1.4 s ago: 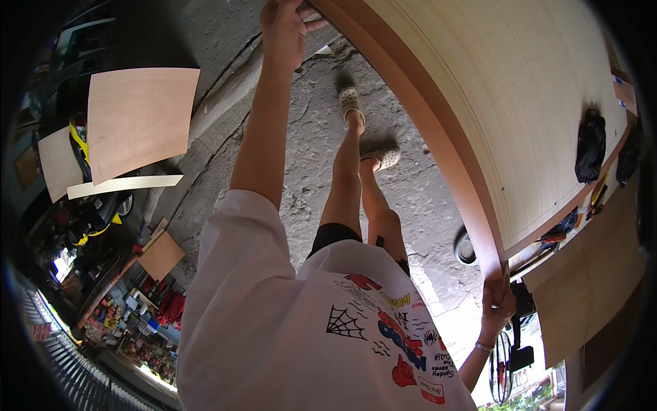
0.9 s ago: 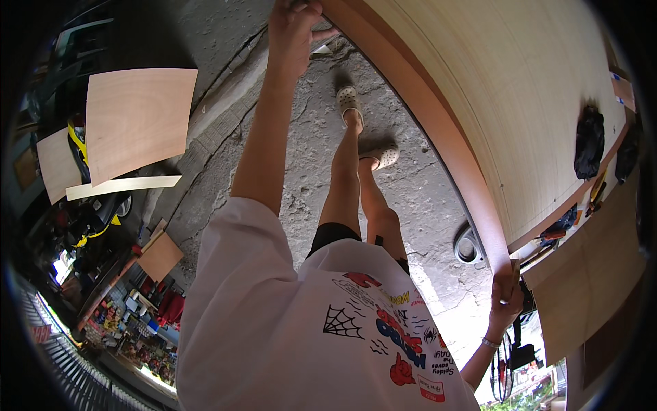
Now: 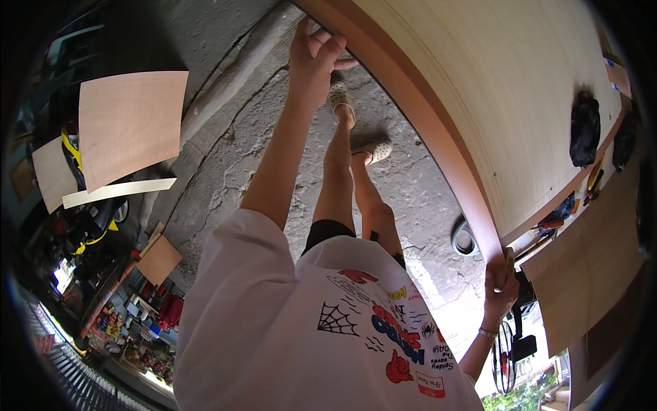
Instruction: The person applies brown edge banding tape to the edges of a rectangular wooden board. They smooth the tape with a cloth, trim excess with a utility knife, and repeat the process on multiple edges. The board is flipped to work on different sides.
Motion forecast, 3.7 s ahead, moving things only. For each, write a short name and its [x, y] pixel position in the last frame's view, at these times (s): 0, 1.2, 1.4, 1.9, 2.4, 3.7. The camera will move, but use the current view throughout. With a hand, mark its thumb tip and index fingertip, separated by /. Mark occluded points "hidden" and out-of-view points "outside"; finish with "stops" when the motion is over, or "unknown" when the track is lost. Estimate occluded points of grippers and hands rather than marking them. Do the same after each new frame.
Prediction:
left hand: [342, 39]/[326, 13] [401, 108]/[386, 74] [412, 120]/[397, 83] [431, 158]/[418, 112] [446, 187]/[436, 144] [474, 260]/[476, 233]
right hand: [487, 274]/[510, 258] [485, 267]/[497, 278] [484, 267]/[496, 276] [484, 267]/[498, 266] [483, 265]/[495, 275] [482, 263]/[496, 264]

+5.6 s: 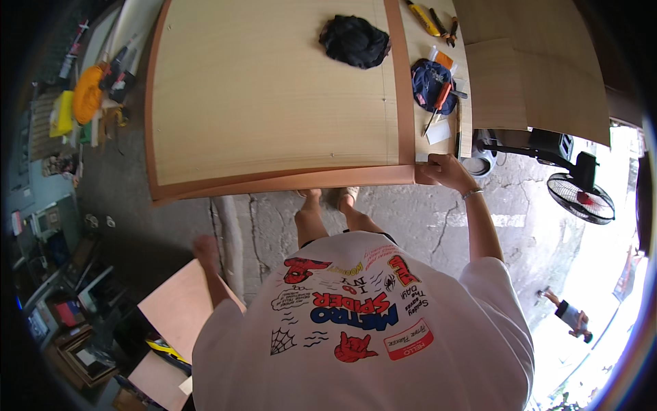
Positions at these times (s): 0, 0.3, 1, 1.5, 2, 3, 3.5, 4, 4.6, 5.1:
roll of brown tape: [427, 173] [428, 172] [428, 172] [429, 172] [427, 175] [428, 174] [428, 174] [428, 109] [264, 97] [264, 97]
yellow utility knife: [424, 18] [424, 18] [424, 18] [501, 99] [416, 199] [414, 191] [411, 255] [418, 217] [373, 105] [373, 105]
left hand: [197, 237]/[199, 238] [256, 261]/[259, 259] [264, 190]/[264, 197] [428, 165]/[430, 155] [421, 176]/[421, 169] [424, 174]/[423, 165] [424, 175]/[424, 166] [422, 117]/[422, 108] [298, 139]/[297, 120] [381, 180]/[379, 178]
right hand: [425, 169]/[434, 172] [430, 149]/[432, 148] [422, 25]/[426, 18] [497, 109]/[489, 107] [411, 208]/[421, 196] [410, 199]/[419, 185] [407, 257]/[415, 245] [408, 223]/[422, 208] [409, 184]/[406, 187] [383, 182]/[376, 184]

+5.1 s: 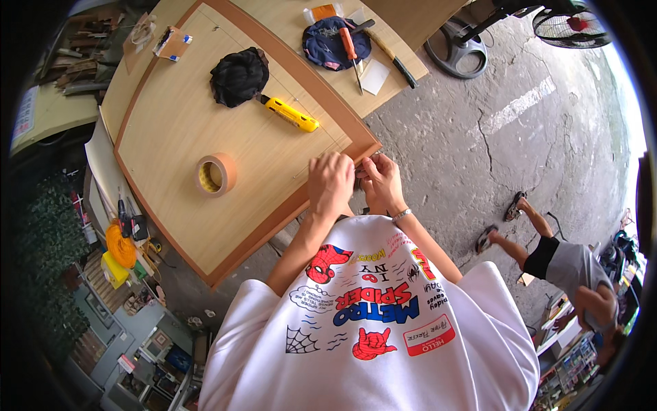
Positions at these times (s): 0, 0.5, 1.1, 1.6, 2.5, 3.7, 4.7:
left hand: [352, 165]/[348, 166] [307, 214]/[303, 209] [278, 248]/[270, 240] [234, 279]/[230, 275] [216, 286]/[212, 286] [215, 287]/[206, 284] [217, 295]/[201, 285]
right hand: [365, 160]/[363, 164] [381, 146]/[376, 152] [405, 129]/[398, 137] [382, 149]/[379, 152] [263, 244]/[263, 244] [226, 277]/[231, 277] [309, 200]/[313, 201]

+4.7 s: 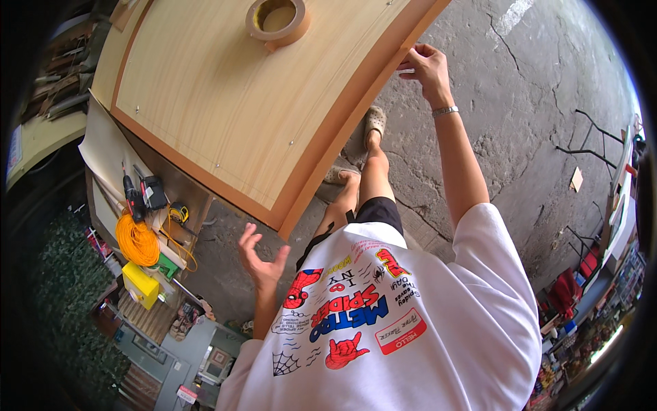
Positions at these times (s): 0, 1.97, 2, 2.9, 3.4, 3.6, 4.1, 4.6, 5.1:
black cloth: hidden hidden hidden outside outside [316, 70] [438, 62] [450, 4] [447, 10]
left hand: [287, 244]/[259, 235] [282, 237]/[277, 237] [282, 237]/[277, 237] [242, 227]/[238, 224] [242, 128]/[239, 118] [269, 72]/[320, 65] [210, 145]/[204, 138] [211, 152]/[195, 143] [212, 151]/[196, 142]
right hand: [403, 45]/[404, 53] [290, 228]/[298, 229] [286, 238]/[294, 237] outside outside [285, 86]/[283, 34] [439, 59]/[440, 50] [445, 9]/outside [447, 15]/outside

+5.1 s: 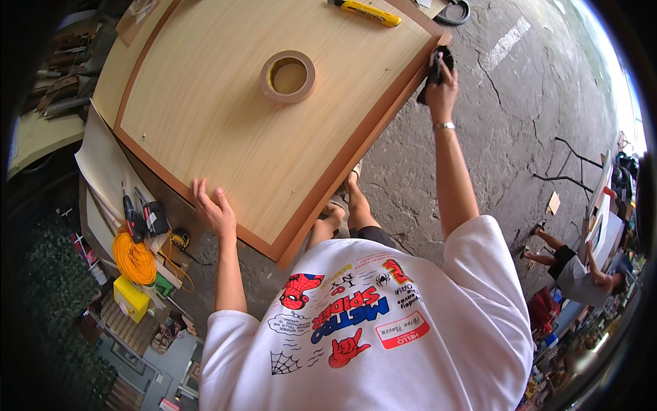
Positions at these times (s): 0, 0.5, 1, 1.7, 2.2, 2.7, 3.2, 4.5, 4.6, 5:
black cloth: [437, 70] [344, 188] [287, 258] [305, 234] [416, 93] [451, 51] [306, 222] [350, 171] [331, 196] [333, 195]
left hand: [218, 188]/[203, 178] [220, 186]/[204, 177] [253, 251]/[244, 243] [272, 255]/[269, 256] [266, 259]/[266, 260] [266, 262]/[265, 262] [268, 258]/[267, 259] [273, 252]/[271, 254] stops
right hand: [437, 74]/[439, 54] [341, 200]/[338, 179] [293, 267]/[281, 255] [315, 241]/[299, 229] [421, 107]/[412, 82] [451, 61]/[445, 41] [317, 231]/[300, 216] [357, 189]/[347, 166] [333, 209]/[323, 189] [341, 210]/[328, 190]

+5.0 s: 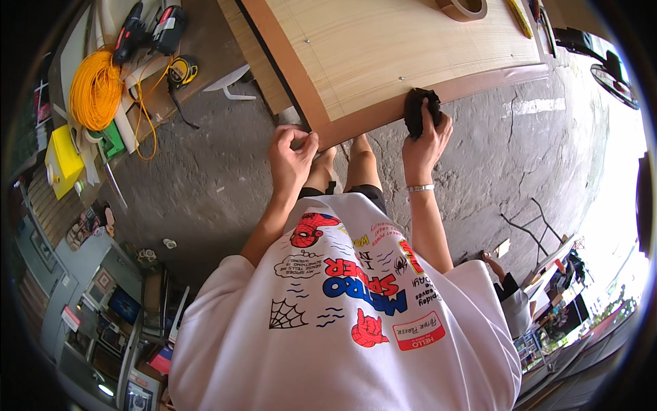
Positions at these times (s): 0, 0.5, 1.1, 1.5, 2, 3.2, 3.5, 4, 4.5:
yellow utility knife: [521, 18] [521, 18] [521, 18] [521, 18] [521, 18] [521, 18] [521, 18] [521, 18] [503, 0]
black cloth: [421, 110] [369, 119] [335, 132] [445, 89] [526, 79] [518, 79] [539, 71] [532, 70] [494, 40]
left hand: [315, 135]/[305, 139] [339, 135]/[305, 109] [323, 136]/[296, 109] [323, 129]/[299, 115] [309, 136]/[285, 123] [283, 143]/[257, 142] [287, 143]/[261, 141] [285, 144]/[268, 141] [284, 140]/[276, 133]
right hand: [416, 129]/[424, 102] [361, 134]/[371, 108] [343, 152]/[333, 120] [449, 110]/[449, 83] [519, 91]/[527, 72] [516, 93]/[517, 70] [532, 87]/[537, 66] [526, 83]/[530, 63] [499, 10]/[508, 1]

